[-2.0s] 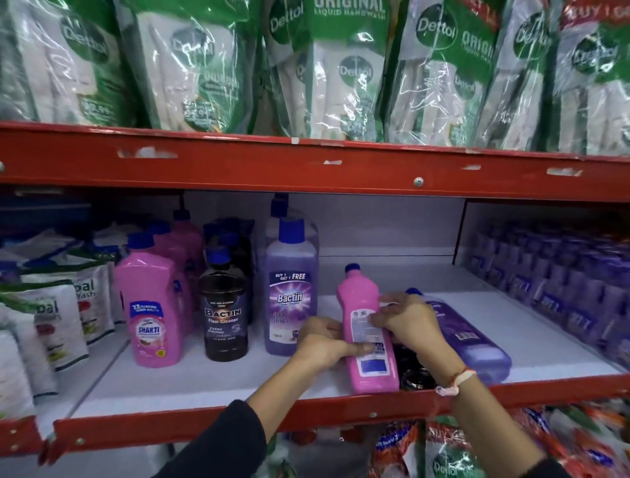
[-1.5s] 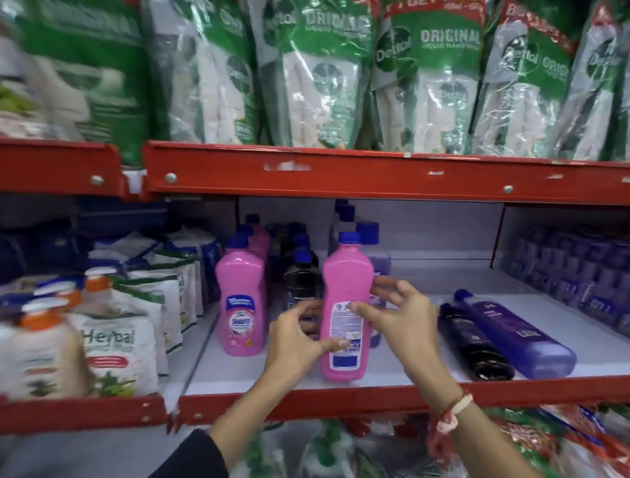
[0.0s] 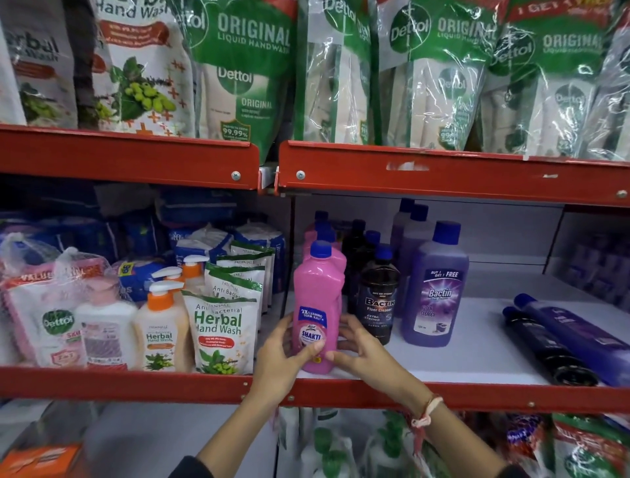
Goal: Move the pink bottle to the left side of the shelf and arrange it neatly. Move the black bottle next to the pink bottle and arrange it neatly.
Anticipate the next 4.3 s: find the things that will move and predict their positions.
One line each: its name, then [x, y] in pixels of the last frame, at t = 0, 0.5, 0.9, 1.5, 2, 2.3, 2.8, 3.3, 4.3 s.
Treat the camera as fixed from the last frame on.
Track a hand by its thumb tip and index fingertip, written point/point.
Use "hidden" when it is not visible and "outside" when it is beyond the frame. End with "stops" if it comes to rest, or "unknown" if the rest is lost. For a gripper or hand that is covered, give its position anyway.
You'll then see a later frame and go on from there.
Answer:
black Bactin cleaner bottle: [547, 348] [547, 348] [547, 348] [549, 343] [466, 316] [411, 321] [400, 319] [388, 313] [390, 317]
left hand: [325, 345]/[301, 315] [329, 344]/[293, 310] [463, 323]/[453, 315] [556, 351]/[530, 343] [465, 354]/[442, 313] [410, 360]/[392, 319] [393, 331]/[393, 341] [388, 351]/[367, 311] [576, 339]/[575, 349]
right hand: [326, 356]/[327, 321] [336, 349]/[335, 315] [466, 328]/[456, 322] [551, 354]/[547, 344] [474, 342]/[486, 296] [421, 343]/[431, 303] [398, 371]/[397, 323] [398, 351]/[392, 321] [602, 328]/[612, 351]

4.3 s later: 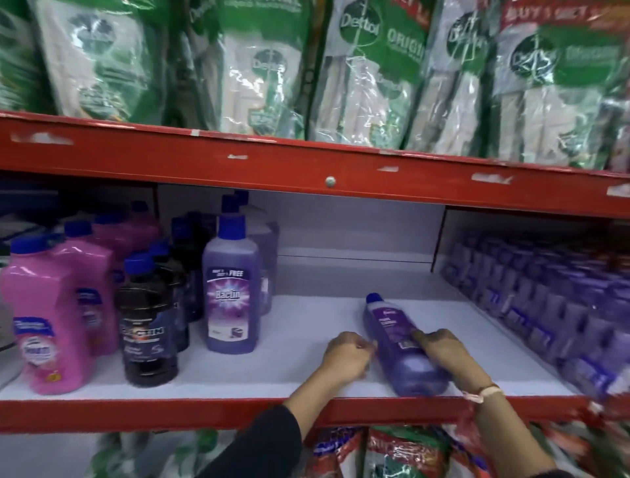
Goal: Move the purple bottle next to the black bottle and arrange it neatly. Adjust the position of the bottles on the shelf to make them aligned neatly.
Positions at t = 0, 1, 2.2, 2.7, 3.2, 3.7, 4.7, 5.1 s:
pink Shakti cleaner bottle: [44, 317] [44, 317] [44, 317] [44, 317] [44, 317] [18, 327] stops
black Bactin cleaner bottle: [146, 323] [146, 323] [146, 323] [146, 323] [146, 323] [146, 323] [117, 336] [112, 337]
purple Bactin cleaner bottle: [404, 346] [241, 310] [230, 312] [220, 310] stops
left hand: [376, 344]/[376, 354] [227, 358]/[207, 303] [229, 355]/[194, 310] [133, 364]/[140, 337] outside outside [10, 367]/[81, 324] [16, 394]/[71, 354]
right hand: [412, 330]/[420, 355] [240, 347]/[263, 301] [224, 368]/[239, 321] [187, 358]/[212, 318] [19, 372]/[68, 307] [2, 389]/[24, 319] [111, 392]/[132, 318] [125, 393]/[150, 334]

